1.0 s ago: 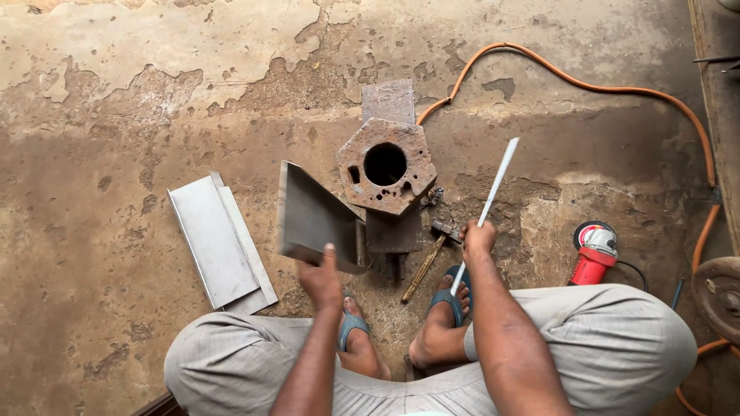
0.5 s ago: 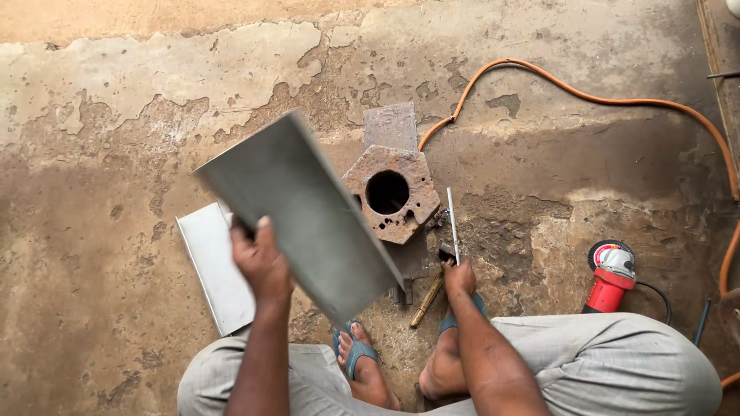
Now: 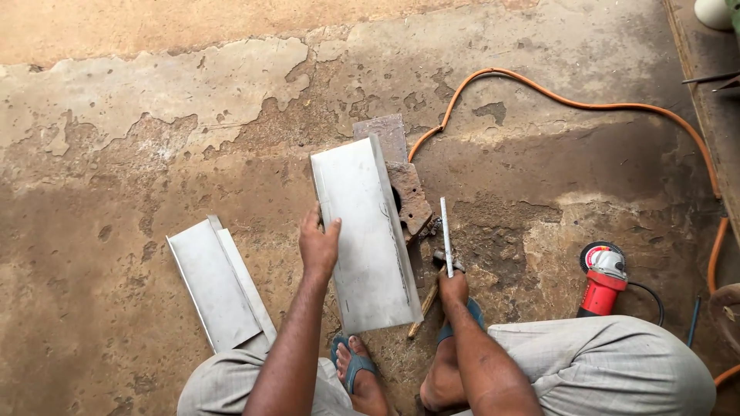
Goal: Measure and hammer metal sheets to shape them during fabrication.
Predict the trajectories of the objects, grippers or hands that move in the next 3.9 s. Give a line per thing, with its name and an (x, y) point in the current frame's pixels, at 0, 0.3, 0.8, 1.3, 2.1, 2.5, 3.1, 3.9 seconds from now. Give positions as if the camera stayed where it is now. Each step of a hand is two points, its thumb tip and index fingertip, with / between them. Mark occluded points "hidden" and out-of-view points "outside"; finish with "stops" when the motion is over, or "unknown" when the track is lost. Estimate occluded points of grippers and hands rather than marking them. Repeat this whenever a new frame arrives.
flanged metal sheet: (365, 235) (362, 230) (363, 222) (350, 215) (359, 216) (354, 216) (361, 225) (367, 251)
thin metal strip: (446, 240) (483, 225) (492, 250) stops
wooden-handled hammer: (431, 296) (431, 296) (436, 290) (445, 283) (419, 306) (388, 346) (377, 303) (424, 275)
left hand: (335, 219)/(315, 205) (344, 254)/(316, 233) (332, 245)/(311, 223) (314, 233)/(302, 217) (339, 262)/(311, 224) (348, 245)/(308, 225) (355, 256)/(315, 232) (359, 251)/(315, 223)
right hand: (441, 273)/(450, 274) (475, 253)/(482, 251) (429, 285)/(445, 279) (438, 266)/(439, 269) (440, 266)/(432, 262) (430, 283)/(425, 271) (412, 257)/(413, 259) (434, 256)/(427, 256)

